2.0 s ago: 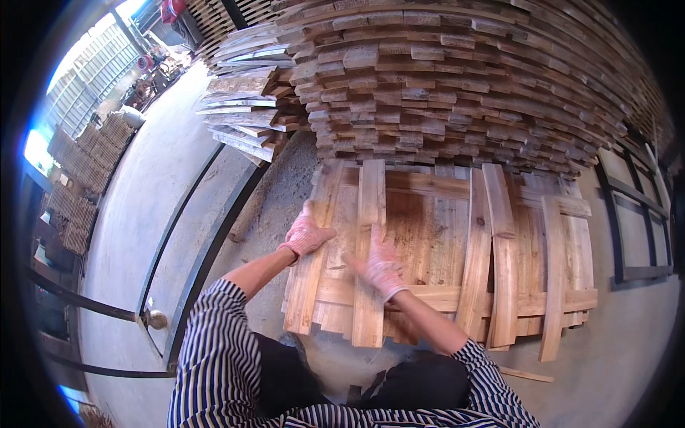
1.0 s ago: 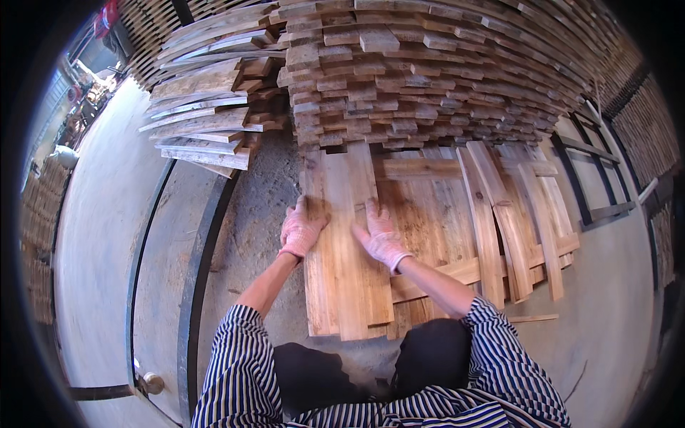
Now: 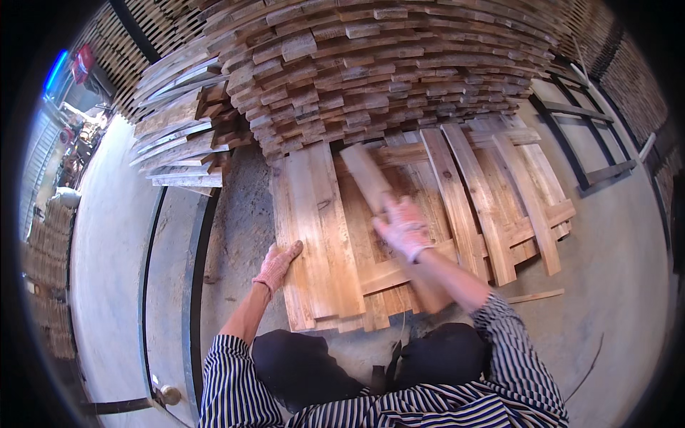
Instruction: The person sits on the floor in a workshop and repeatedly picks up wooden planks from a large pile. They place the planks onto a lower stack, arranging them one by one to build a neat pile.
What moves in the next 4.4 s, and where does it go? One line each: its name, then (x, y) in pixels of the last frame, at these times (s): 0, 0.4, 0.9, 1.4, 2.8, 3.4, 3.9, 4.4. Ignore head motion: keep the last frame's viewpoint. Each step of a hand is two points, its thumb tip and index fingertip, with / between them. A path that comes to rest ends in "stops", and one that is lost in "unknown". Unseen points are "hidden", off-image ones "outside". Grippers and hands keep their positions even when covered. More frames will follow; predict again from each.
light wooden plank: (394, 227) (355, 226) stops
light wooden plank: (455, 203) (452, 205) (382, 226) (379, 215) stops
light wooden plank: (479, 200) (479, 200) (479, 200) (404, 219) (402, 206) stops
light wooden plank: (529, 200) (529, 200) (529, 200) (529, 200) (431, 198) hidden hidden (423, 202)
bunch of wooden planks: (171, 126) (171, 126) (171, 126) (171, 126) (167, 136) (162, 133) (167, 143) (159, 209)
left hand: (300, 244)/(291, 246) (294, 242)/(295, 247) (291, 243)/(293, 249) (286, 246)/(291, 253) (178, 139)/(177, 167) (192, 138)/(179, 154) (196, 146)/(193, 151) (183, 222)/(197, 211)
right hand: (378, 221)/(387, 200) (444, 199)/(460, 173) (368, 210)/(379, 193) (383, 213)/(395, 194) (419, 192)/(431, 168) (182, 116)/(186, 86) (190, 140)/(197, 106) (192, 226)/(212, 188)

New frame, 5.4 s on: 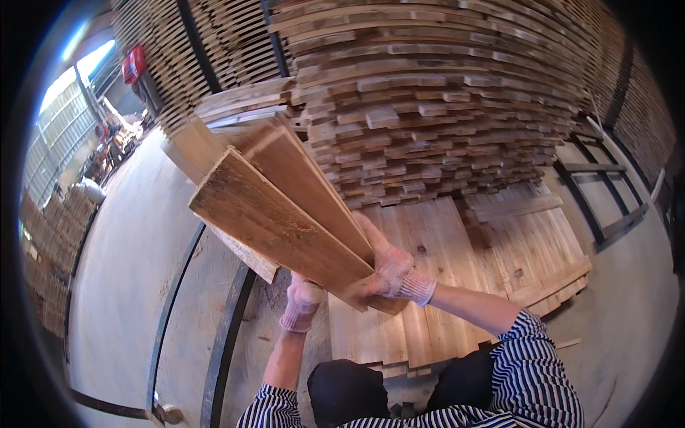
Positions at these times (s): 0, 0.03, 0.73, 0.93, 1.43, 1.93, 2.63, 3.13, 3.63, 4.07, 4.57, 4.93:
bunch of wooden planks: (289, 214) (289, 213) (455, 278) (452, 282) (452, 286) (455, 284) (461, 283) (493, 276) (548, 244) (535, 246) hidden hidden
bunch of wooden planks: hidden hidden (272, 211) (272, 211) (272, 211) (272, 211) (272, 211) (272, 211) (272, 211) (272, 211) (233, 245) (230, 281)
left hand: (319, 278)/(308, 260) (324, 277)/(313, 259) (454, 251)/(460, 266) (449, 254)/(459, 266) (445, 256)/(458, 264) (446, 256)/(459, 265) (460, 252)/(473, 259) (495, 248)/(500, 256) (517, 312)/(514, 266) (430, 223)/(408, 197) (305, 263)/(293, 255) (248, 288)/(270, 279)
right hand: (349, 300)/(356, 216) (354, 300)/(362, 217) (537, 248)/(539, 243) (521, 245)/(530, 229) (494, 254)/(499, 237) (484, 245)/(493, 234) (480, 260)/(489, 239) (523, 246)/(524, 233) (544, 243)/(545, 230) (532, 244)/(535, 232) (356, 266)/(359, 233) (263, 304)/(274, 274)

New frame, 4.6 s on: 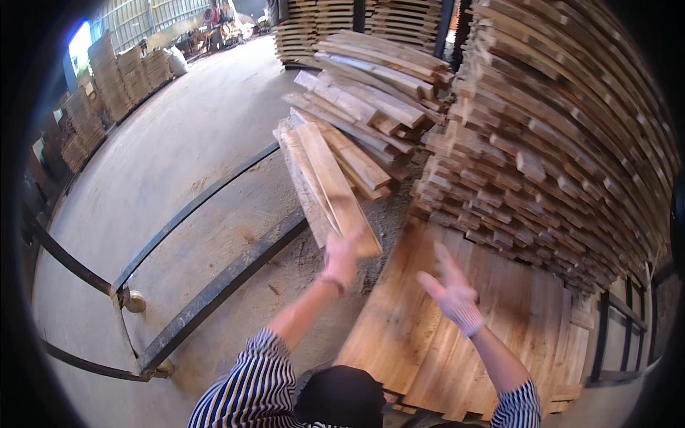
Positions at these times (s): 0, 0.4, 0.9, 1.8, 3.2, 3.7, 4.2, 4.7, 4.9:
bunch of wooden planks: (332, 187) (313, 224) (276, 239) (301, 203) (538, 388) (556, 380) (562, 376) (563, 382) (562, 375)
rough-faced wooden plank: (303, 187) (319, 186) (341, 184) (346, 203) (561, 359) hidden hidden hidden hidden
left hand: (386, 247)/(378, 231) (323, 240)/(344, 241) (273, 231)/(297, 225) (307, 219)/(325, 217) (544, 344)/(544, 345) (567, 337)/(564, 338) (572, 338)/(567, 341) (578, 349)/(573, 356) (580, 340)/(575, 347)
right hand: (437, 285)/(456, 255) (329, 265)/(353, 239) (344, 235)/(348, 205) (338, 266)/(364, 231) (574, 368)/(579, 360) (576, 372)/(583, 358) (571, 365)/(574, 356) (585, 361)/(586, 359) (576, 357)/(580, 349)

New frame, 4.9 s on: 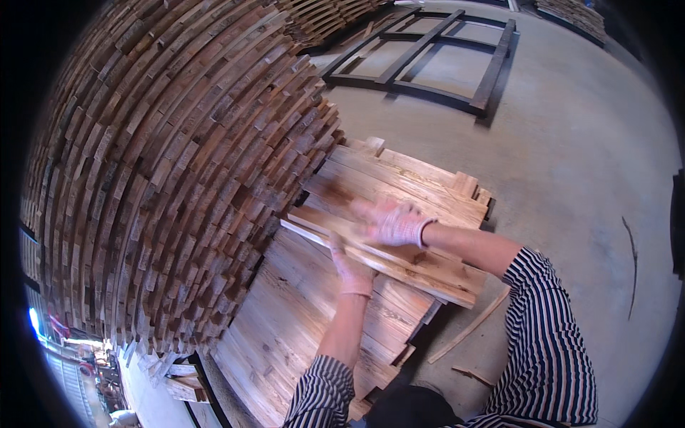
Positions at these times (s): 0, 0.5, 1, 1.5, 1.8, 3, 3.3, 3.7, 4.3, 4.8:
bunch of wooden planks: (380, 257) (386, 250) (353, 273) (217, 354) (242, 343) (246, 329) stops
bunch of wooden planks: (184, 387) (184, 387) (184, 387) (184, 387) (188, 382) (195, 402) (180, 372) (230, 351) (319, 401) (328, 389)
light wooden plank: hidden hidden hidden hidden hidden hidden hidden (307, 320) (420, 291) (429, 266)
left hand: (335, 229)/(360, 217) (351, 233)/(374, 223) (345, 242)/(357, 235) (238, 342)/(252, 330) (207, 384)/(220, 386) (194, 417)/(196, 394) (217, 391)/(211, 368) (253, 415)/(231, 388) (316, 424)/(295, 401) (325, 415)/(304, 390)
right hand: (363, 230)/(369, 203) (410, 151)/(408, 140) (348, 220)/(345, 200) (269, 332)/(245, 311) (289, 318)/(269, 309) (218, 427)/(199, 389) (210, 407)/(183, 366) (325, 345)/(300, 298) (434, 286)/(405, 280) (443, 270)/(411, 260)

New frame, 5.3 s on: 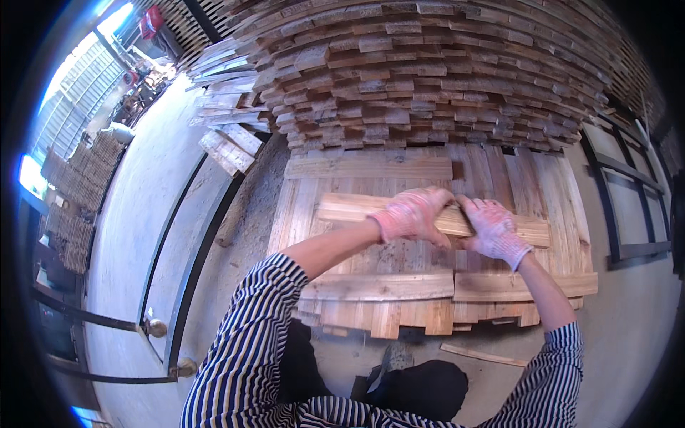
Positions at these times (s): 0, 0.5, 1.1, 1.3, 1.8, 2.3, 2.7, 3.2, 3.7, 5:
light wooden plank: (391, 212) (360, 172) (368, 167) stops
light wooden plank: (476, 225) (514, 193) (519, 178) stops
bunch of wooden planks: (230, 148) (230, 148) (230, 148) (223, 153) (244, 150) (216, 177) (191, 172) (202, 226) (189, 139) (330, 240)
left hand: (442, 240)/(437, 194) (363, 185)/(360, 157) (326, 171)/(306, 147) (242, 165)/(219, 172) (236, 152)/(245, 151) (210, 178)/(219, 177) (184, 179)/(202, 174) (208, 231)/(229, 219) (245, 196)/(258, 171) (350, 239)/(322, 199)
right hand: (461, 245)/(463, 199) (530, 209)/(520, 176) (548, 193)/(535, 162) (483, 200)/(478, 172) (267, 156)/(269, 131) (234, 184)/(246, 179) (199, 155)/(208, 168) (211, 230)/(238, 230) (260, 221)/(271, 156) (472, 235)/(491, 200)

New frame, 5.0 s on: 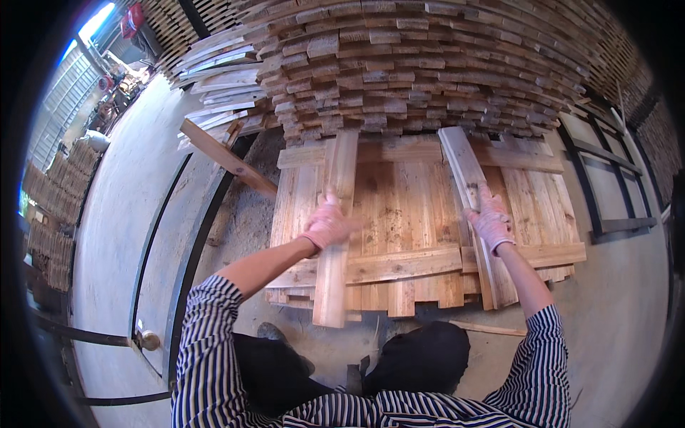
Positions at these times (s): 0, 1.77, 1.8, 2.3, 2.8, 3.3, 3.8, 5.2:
bunch of wooden planks: (337, 225) (302, 223) stops
light wooden plank: (478, 214) (356, 228) (352, 228) (355, 220) stops
reddish-brown wooden plank: (230, 160) (230, 160) (230, 160) (218, 160) (178, 224) (186, 194) (237, 188) (333, 226)
pair of pale wooden planks: (216, 165) (216, 165) (216, 165) (216, 165) (205, 168) (205, 189) (282, 192) (398, 224)
left hand: (353, 224)/(323, 187) (302, 202)/(307, 203) (301, 202)/(306, 204) (252, 169)/(255, 173) (201, 228)/(204, 223) (208, 196)/(228, 185) (276, 207)/(298, 195) (335, 218)/(342, 213)
right hand: (468, 215)/(484, 183) (350, 222)/(368, 198) (348, 222)/(366, 197) (241, 143)/(234, 132) (215, 170)/(224, 169) (210, 237)/(226, 191) (282, 227)/(316, 176) (391, 211)/(402, 196)

